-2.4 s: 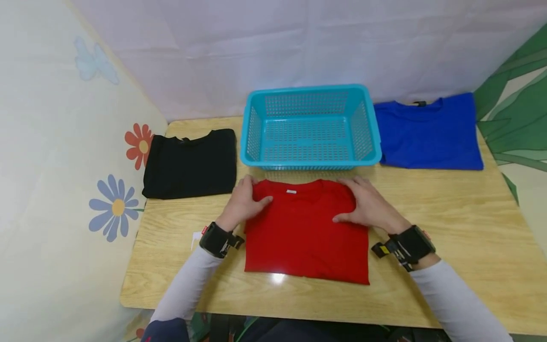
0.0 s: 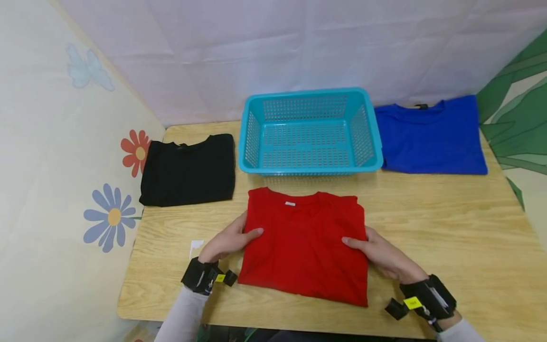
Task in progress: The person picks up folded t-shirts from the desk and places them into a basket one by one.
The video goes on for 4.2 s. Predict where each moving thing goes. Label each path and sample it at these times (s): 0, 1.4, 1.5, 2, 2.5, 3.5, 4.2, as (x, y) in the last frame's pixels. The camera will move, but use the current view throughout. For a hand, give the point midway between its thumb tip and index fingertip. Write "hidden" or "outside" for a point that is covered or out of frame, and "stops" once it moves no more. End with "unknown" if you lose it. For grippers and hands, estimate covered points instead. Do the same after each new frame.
red folded t-shirt: (305, 246) (314, 237) (314, 234) (314, 216) (313, 193) (311, 161) (309, 140)
left hand: (277, 223) (274, 215) (273, 212) (269, 195) (268, 173) (272, 141) (273, 123)
right hand: (351, 234) (368, 220) (368, 219) (371, 198) (370, 170) (362, 133) (357, 115)

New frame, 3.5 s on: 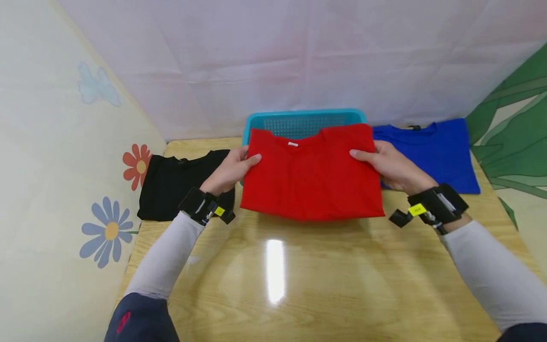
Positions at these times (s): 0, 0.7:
red folded t-shirt: (312, 176) (309, 156)
left hand: (274, 155) (274, 138)
right hand: (361, 150) (356, 133)

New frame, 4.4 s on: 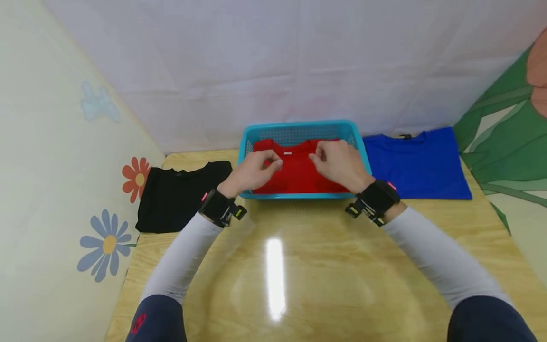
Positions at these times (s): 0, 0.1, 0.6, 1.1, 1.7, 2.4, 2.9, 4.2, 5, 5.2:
black folded t-shirt: (184, 198) (184, 198) (184, 198) (184, 198) (184, 198) (184, 198) (186, 196) (193, 201) (197, 208) (199, 211)
left hand: (293, 166) (291, 169) (277, 190) (265, 206) (233, 209) (220, 205) (192, 197) unknown
right hand: (327, 160) (326, 162) (299, 185) (272, 210) (244, 220) (229, 217) (228, 216) (234, 225) (236, 233) (238, 235)

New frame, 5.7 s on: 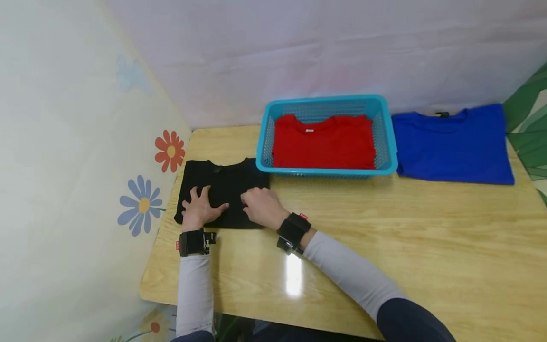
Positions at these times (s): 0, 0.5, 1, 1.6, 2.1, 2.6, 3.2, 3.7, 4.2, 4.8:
black folded t-shirt: (224, 194) (227, 200) (228, 206) (234, 213) (247, 217) (257, 219) (273, 222) (287, 224) (304, 226) (319, 227)
left hand: (228, 195) (230, 202) (232, 207) (236, 212) (226, 207) (231, 207) (242, 205) (253, 203) (270, 205) (285, 207)

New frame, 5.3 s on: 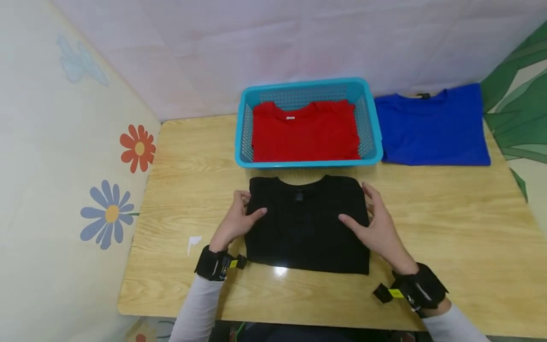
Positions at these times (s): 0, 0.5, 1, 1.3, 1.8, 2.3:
right hand: (362, 199) (357, 206) (358, 207) (354, 214) (360, 209) (376, 197)

